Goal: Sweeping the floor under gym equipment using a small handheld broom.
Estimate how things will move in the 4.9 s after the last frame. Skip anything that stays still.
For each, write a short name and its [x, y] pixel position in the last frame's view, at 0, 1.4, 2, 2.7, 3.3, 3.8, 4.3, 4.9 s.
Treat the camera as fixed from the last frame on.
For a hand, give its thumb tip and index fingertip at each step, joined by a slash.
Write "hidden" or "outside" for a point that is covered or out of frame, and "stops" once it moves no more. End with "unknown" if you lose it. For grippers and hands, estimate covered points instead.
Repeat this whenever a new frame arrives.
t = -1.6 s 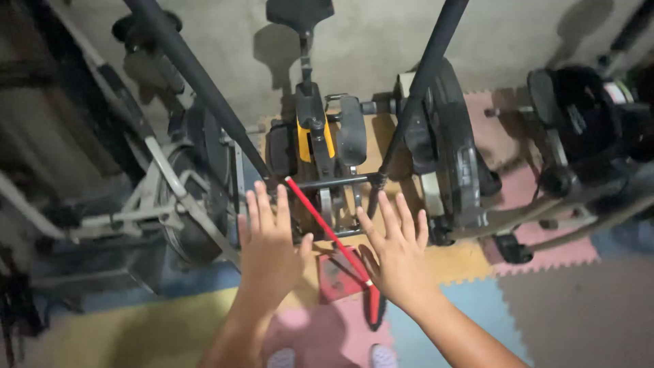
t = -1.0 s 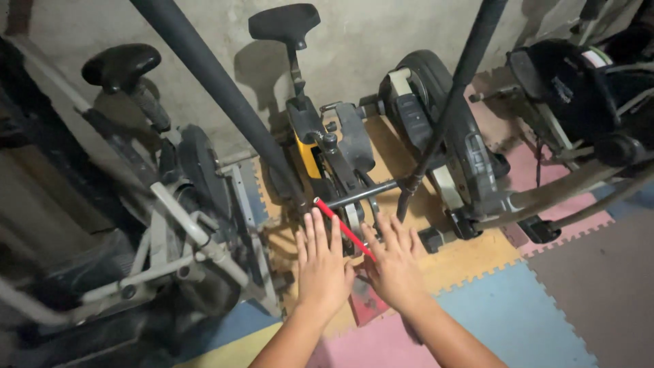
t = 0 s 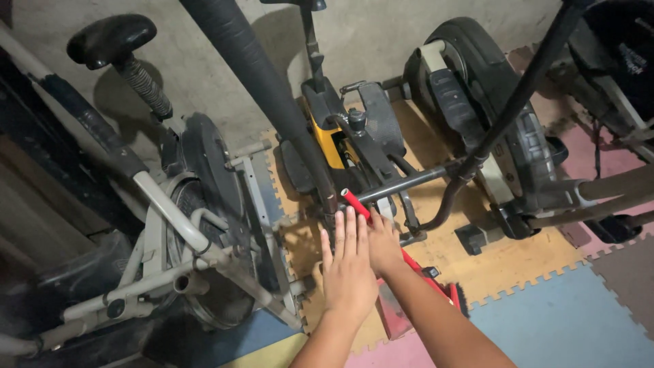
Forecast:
red long-handled broom: [405, 258] hidden outside outside hidden hidden hidden hidden
left hand: [364, 267]/[360, 217] outside/[569, 352] [544, 331]/[549, 320] outside outside outside outside outside
right hand: [356, 244]/[363, 218] outside [626, 320]/[606, 316] outside outside outside outside unknown

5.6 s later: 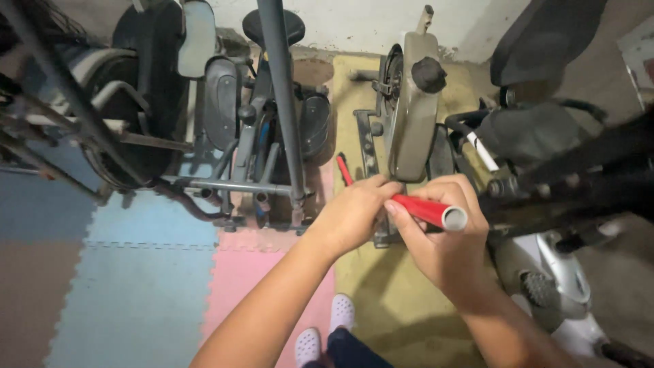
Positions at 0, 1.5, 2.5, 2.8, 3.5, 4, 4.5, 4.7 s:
red long-handled broom: [398, 201] outside outside outside outside outside outside outside
left hand: [383, 208]/[398, 196] outside outside outside outside outside outside outside
right hand: [389, 200]/[414, 201] outside outside outside outside outside outside outside

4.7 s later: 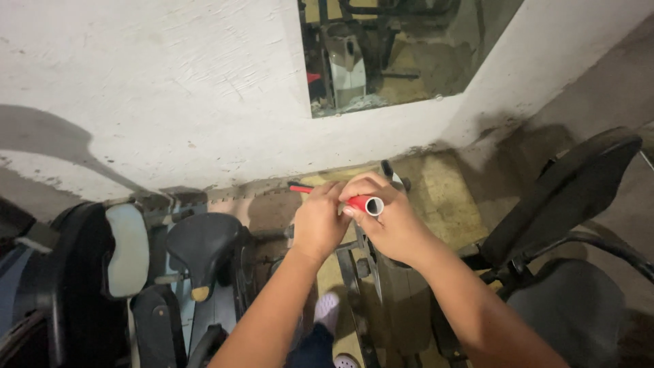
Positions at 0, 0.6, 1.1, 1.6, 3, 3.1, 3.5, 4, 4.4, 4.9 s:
red long-handled broom: [347, 202] [387, 170] [461, 171] [567, 187] [571, 191] [572, 193] [584, 196] [590, 196] [586, 205] [591, 209]
left hand: [349, 211]/[347, 187] [383, 187]/[385, 170] [448, 186]/[455, 174] [536, 203]/[554, 196] [559, 208]/[569, 210] [558, 209]/[570, 211] [561, 216]/[577, 219] [571, 217]/[591, 211] [563, 229]/[576, 226] [577, 220]/[585, 223]
right hand: [345, 205]/[344, 202] [387, 169]/[385, 165] [472, 174]/[472, 167] [595, 186]/[594, 176] [557, 185]/[567, 177] [559, 189]/[570, 179] [563, 192]/[579, 182] [562, 196]/[578, 183] [560, 208]/[585, 195] [564, 221]/[598, 199]

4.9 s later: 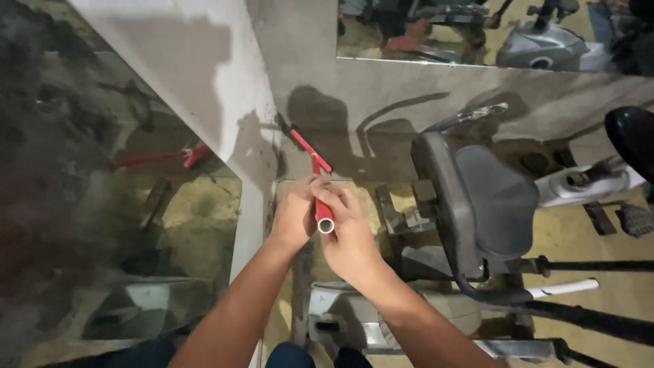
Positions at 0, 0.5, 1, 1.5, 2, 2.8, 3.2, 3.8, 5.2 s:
red long-handled broom: [320, 187] [331, 179] [330, 189] [311, 178] [298, 176] [313, 190] [297, 187] [305, 178] [321, 150]
left hand: [326, 196]/[332, 186] [335, 188]/[343, 177] [333, 206]/[342, 189] [308, 178]/[317, 174] [313, 210]/[314, 192] [295, 203]/[304, 195] [294, 215]/[309, 202] [310, 188]/[316, 179] [329, 172]/[333, 170]
right hand: [322, 222]/[311, 192] [335, 208]/[326, 181] [341, 219]/[327, 195] [320, 208]/[310, 187] [311, 196]/[314, 192] [311, 219]/[312, 219] [313, 204]/[312, 203] [312, 164]/[310, 176] [309, 163]/[306, 162]

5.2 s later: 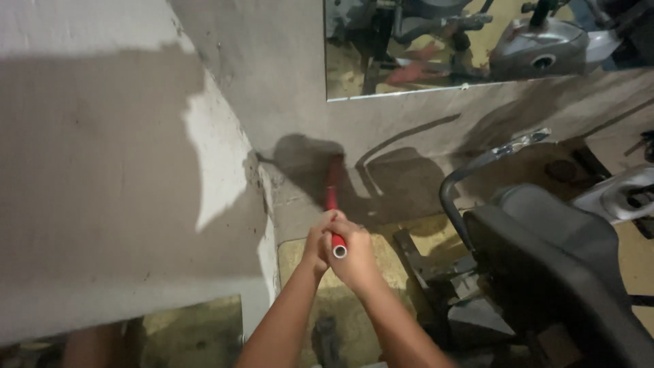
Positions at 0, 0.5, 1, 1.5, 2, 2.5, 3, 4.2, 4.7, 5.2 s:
red long-handled broom: [332, 205] [336, 207] [327, 204] [366, 199] [344, 202] [403, 208] [335, 227] [323, 230] [337, 236] [327, 223]
left hand: [342, 225]/[345, 220] [342, 208]/[348, 212] [329, 223]/[334, 222] [372, 209]/[374, 201] [351, 209]/[355, 205] [386, 226]/[387, 216] [353, 246]/[349, 225] [342, 252]/[338, 234] [350, 245]/[352, 243] [349, 238]/[350, 227]
right hand: [327, 236]/[322, 234] [342, 230]/[336, 228] [323, 239]/[317, 231] [365, 222]/[360, 218] [356, 227]/[351, 222] [373, 248]/[371, 243] [350, 251]/[346, 245] [344, 260]/[344, 255] [359, 253]/[356, 259] [347, 229]/[347, 232]

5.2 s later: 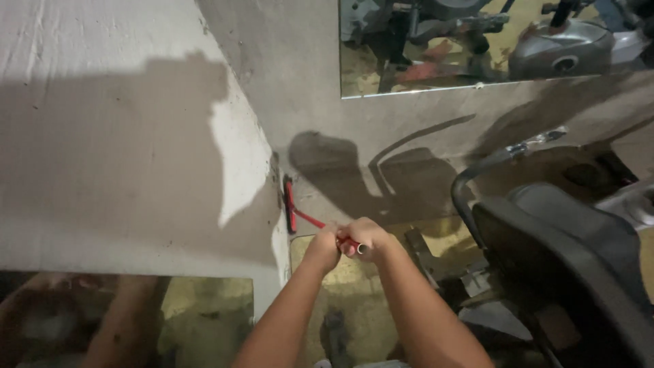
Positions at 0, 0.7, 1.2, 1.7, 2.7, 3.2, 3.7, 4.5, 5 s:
red long-handled broom: [322, 227] [390, 203] [331, 223] [427, 218] [404, 230] [315, 226] [305, 189] [375, 214] [414, 222]
left hand: [344, 244]/[346, 232] [398, 215]/[407, 216] [346, 231]/[348, 229] [404, 257]/[413, 237] [408, 255]/[408, 254] [337, 237]/[335, 238] [323, 194]/[325, 196] [384, 231]/[386, 234] [401, 258]/[400, 230]
right hand: [342, 234]/[341, 238] [405, 216]/[406, 219] [364, 244]/[362, 245] [433, 236]/[433, 241] [409, 268]/[403, 272] [337, 246]/[337, 247] [321, 195]/[317, 199] [384, 242]/[383, 247] [422, 272]/[419, 262]

